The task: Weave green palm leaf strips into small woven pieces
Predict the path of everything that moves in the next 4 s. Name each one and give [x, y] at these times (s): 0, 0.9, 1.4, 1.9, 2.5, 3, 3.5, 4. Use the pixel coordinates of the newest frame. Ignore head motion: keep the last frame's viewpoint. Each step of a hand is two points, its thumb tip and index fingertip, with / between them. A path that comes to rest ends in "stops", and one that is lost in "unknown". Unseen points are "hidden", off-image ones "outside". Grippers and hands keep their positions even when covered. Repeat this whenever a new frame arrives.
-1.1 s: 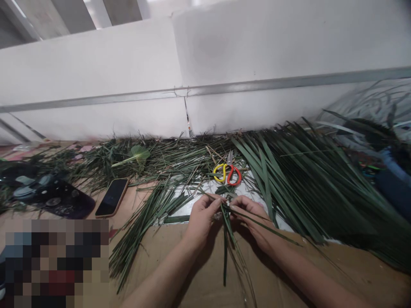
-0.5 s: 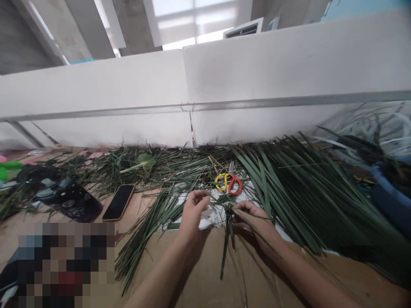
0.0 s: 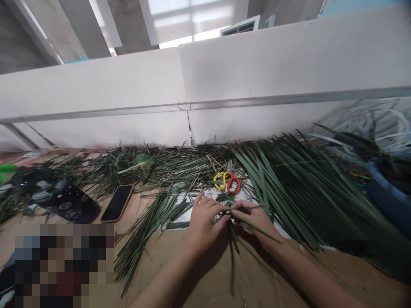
left hand: [228, 215]/[232, 213] [223, 211]/[220, 213] [224, 218]/[227, 219] [225, 217]/[228, 219] [222, 216]/[226, 216] [220, 215]/[225, 215] [225, 219]/[227, 219] [224, 214]/[223, 215]
right hand: [229, 210]/[233, 211] [235, 209]/[233, 206] [236, 210]/[223, 203] [236, 210]/[230, 203] [233, 216]/[229, 221] [231, 213]/[233, 220] [232, 212]/[232, 218] [234, 209]/[231, 211]

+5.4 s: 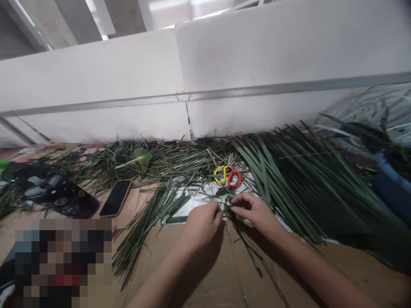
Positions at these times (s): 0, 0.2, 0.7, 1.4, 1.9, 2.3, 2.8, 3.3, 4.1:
woven green palm leaf piece: [229, 209] [230, 208] [233, 204] [234, 202] [230, 205] stops
left hand: [218, 213]/[220, 222] [216, 211]/[219, 219] [214, 206]/[220, 210] [217, 212]/[220, 217] [226, 207]/[226, 218] [222, 206]/[226, 211] [219, 206]/[227, 210] [223, 205]/[225, 195] [228, 210]/[229, 206]
right hand: [231, 208]/[232, 205] [234, 208]/[233, 205] [238, 201]/[239, 201] [233, 204]/[237, 205] [228, 209]/[230, 209] [231, 207]/[233, 205] stops

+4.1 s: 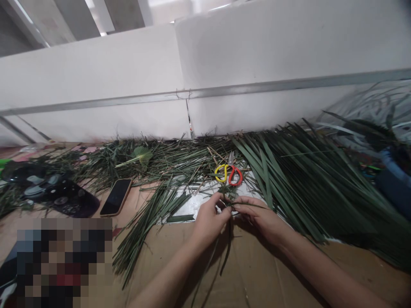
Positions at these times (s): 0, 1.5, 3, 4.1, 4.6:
left hand: [230, 209]/[230, 205] [230, 207]/[228, 207] [228, 204]/[229, 209] stops

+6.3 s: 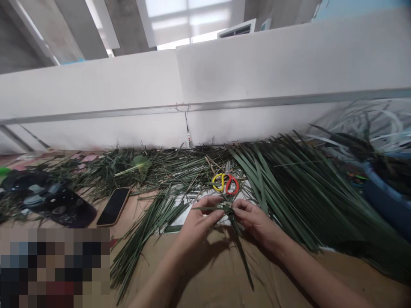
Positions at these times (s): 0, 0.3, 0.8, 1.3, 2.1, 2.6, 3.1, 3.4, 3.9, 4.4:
woven green palm leaf piece: [229, 210] [230, 214] [229, 216] [228, 217] [222, 222] [224, 220] stops
left hand: [224, 210]/[222, 201] [226, 216]/[231, 212] [228, 219]/[232, 220] [229, 215]/[224, 221] [224, 215]/[223, 217] [225, 218]/[227, 226] [225, 216]/[224, 214] [227, 216]/[225, 215] [227, 223]/[223, 218] [223, 223]/[225, 218]
right hand: [233, 209]/[236, 211] [232, 214]/[233, 215] [230, 214]/[231, 217] [231, 216]/[230, 218] [230, 217]/[233, 219] [231, 211]/[227, 212] [232, 220]/[230, 222] [232, 224]/[232, 228] [229, 220]/[228, 221] [229, 221]/[228, 223]

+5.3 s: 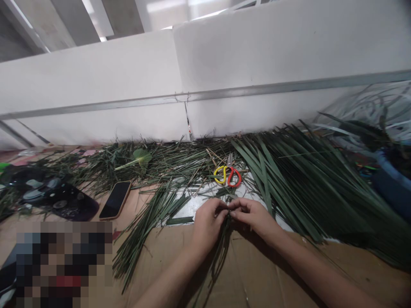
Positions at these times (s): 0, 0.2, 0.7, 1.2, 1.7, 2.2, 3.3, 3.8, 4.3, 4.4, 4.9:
woven green palm leaf piece: [229, 212] [230, 213] [229, 214] [230, 212] [229, 211] [227, 210] [226, 211] [225, 211] [230, 200] [233, 200] [232, 205]
left hand: [224, 211]/[228, 212] [226, 212]/[228, 214] [227, 213]/[230, 216] [225, 213]/[230, 216] [224, 213]/[228, 218] [221, 207]/[225, 213] [219, 203]/[218, 209] [216, 203]/[217, 208] [210, 188]/[216, 196] [198, 181]/[216, 198] [235, 209]/[233, 208]
right hand: [229, 214]/[228, 209] [230, 213]/[231, 209] [234, 213]/[227, 209] [241, 204]/[233, 203] [242, 203]/[234, 203] [238, 208]/[231, 204] [231, 211]/[237, 215] [231, 213]/[237, 218] [237, 196]/[236, 198] [239, 194]/[239, 196] [235, 199]/[233, 204]

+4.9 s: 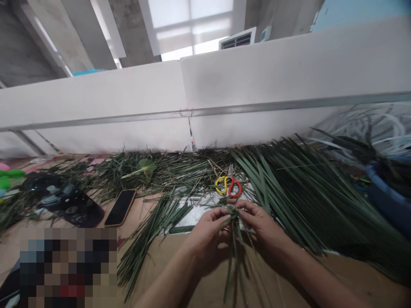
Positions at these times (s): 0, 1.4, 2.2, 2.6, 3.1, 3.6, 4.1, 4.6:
left hand: [236, 216]/[234, 216] [234, 215]/[228, 211] [236, 224]/[229, 216] [236, 223]/[232, 216] [235, 221]/[232, 213] [232, 224]/[235, 216] [230, 217]/[227, 206] [230, 220]/[231, 214]

